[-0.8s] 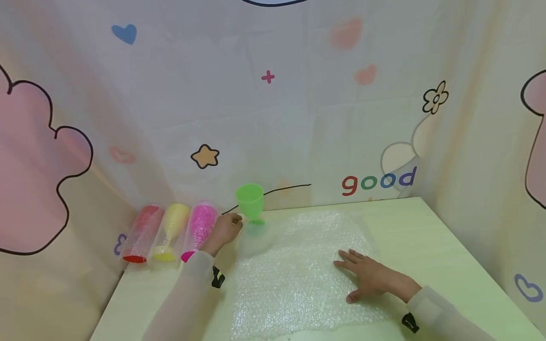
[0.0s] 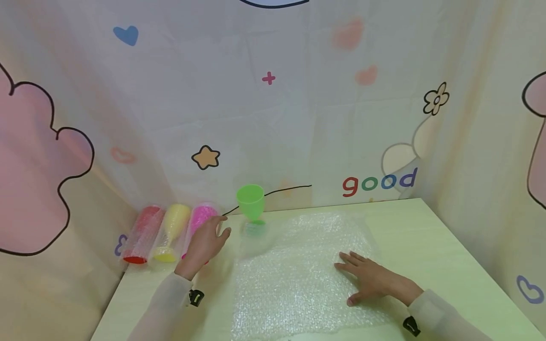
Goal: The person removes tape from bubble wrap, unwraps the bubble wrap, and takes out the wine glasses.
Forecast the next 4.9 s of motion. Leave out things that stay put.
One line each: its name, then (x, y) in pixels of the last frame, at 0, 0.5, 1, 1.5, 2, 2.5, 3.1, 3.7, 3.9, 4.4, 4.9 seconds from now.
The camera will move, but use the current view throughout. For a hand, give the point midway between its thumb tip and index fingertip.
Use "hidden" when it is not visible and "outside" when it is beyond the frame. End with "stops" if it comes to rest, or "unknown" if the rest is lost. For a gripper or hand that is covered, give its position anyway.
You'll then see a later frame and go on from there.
pink plastic wine glass: (198, 226) (198, 226) (203, 234) (204, 234) (204, 234) (204, 236) (206, 236) (212, 240) (222, 242) (252, 253) (274, 263)
clear bubble wrap sheet: (197, 227) (197, 227) (204, 236) (205, 236) (205, 235) (205, 238) (208, 239) (214, 244) (224, 247) (253, 257) (275, 267)
left hand: (235, 220) (221, 219) (210, 224) (213, 223) (216, 225) (213, 225) (212, 228) (217, 236) (226, 237) (254, 244) (273, 250)

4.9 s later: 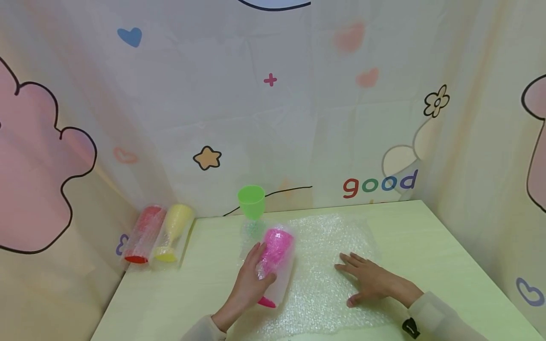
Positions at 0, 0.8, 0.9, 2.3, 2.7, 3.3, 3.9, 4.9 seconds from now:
pink plastic wine glass: (274, 263) (289, 267) (289, 267) (294, 271) stops
clear bubble wrap sheet: (276, 267) (291, 270) (291, 270) (295, 274) stops
left hand: (274, 251) (286, 252) (286, 252) (292, 261) (297, 264) (297, 266) (299, 267) (298, 260)
right hand: (340, 277) (340, 276) (340, 276) (303, 260) (301, 260) (305, 260) (307, 260) (303, 264)

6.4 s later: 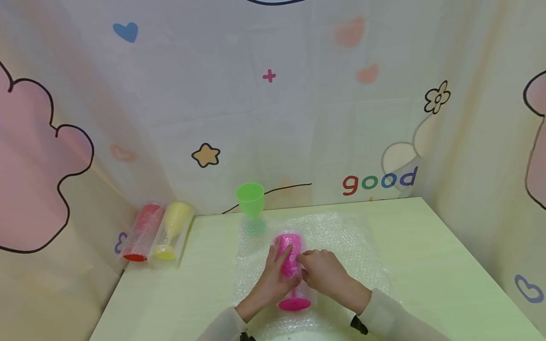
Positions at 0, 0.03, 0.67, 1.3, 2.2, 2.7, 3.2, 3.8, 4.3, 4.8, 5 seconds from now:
clear bubble wrap sheet: (293, 271) (292, 271) (290, 271) (288, 270) (296, 274) (299, 274) (301, 273) (305, 274) (310, 275) stops
left hand: (298, 254) (297, 254) (292, 252) (286, 249) (290, 249) (299, 249) (294, 252) (294, 251) (308, 251) stops
right hand: (303, 262) (303, 262) (301, 262) (297, 250) (305, 232) (303, 232) (312, 233) (314, 231) (310, 229) stops

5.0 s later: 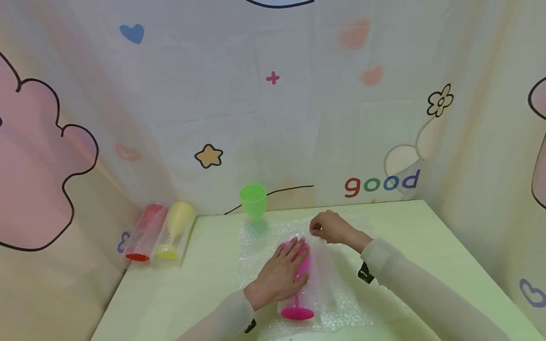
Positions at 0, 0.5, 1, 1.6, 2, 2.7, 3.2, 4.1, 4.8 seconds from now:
pink plastic wine glass: (297, 277) (294, 276) (295, 276) (291, 275) (289, 275) (286, 276) (281, 275) (276, 276) (275, 278)
right hand: (313, 230) (325, 231) (309, 223) (311, 225) (323, 222) (303, 231) (312, 221) (318, 267) (320, 269)

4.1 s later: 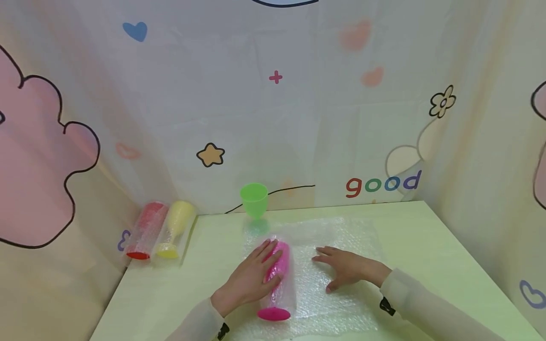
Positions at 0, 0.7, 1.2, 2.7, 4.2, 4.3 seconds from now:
pink plastic wine glass: (276, 276) (275, 278) (272, 277) (248, 280) (237, 283) (237, 283)
clear bubble wrap sheet: (312, 275) (312, 276) (310, 276) (301, 276) (296, 278) (296, 278)
left hand: (285, 256) (307, 258) (292, 257) (245, 264) (229, 262) (233, 271)

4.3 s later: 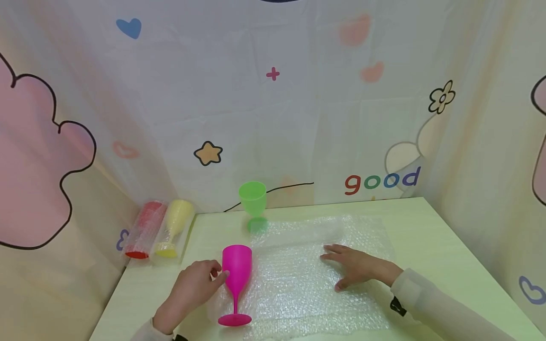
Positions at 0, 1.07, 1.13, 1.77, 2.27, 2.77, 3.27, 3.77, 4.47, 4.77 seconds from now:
pink plastic wine glass: (236, 281) (238, 282) (238, 282) (243, 287) (236, 267) (226, 240) (218, 225) (218, 214) (218, 202) (219, 201)
left hand: (232, 269) (244, 294) (244, 294) (248, 302) (244, 284) (235, 260) (233, 244) (233, 232) (234, 217) (235, 214)

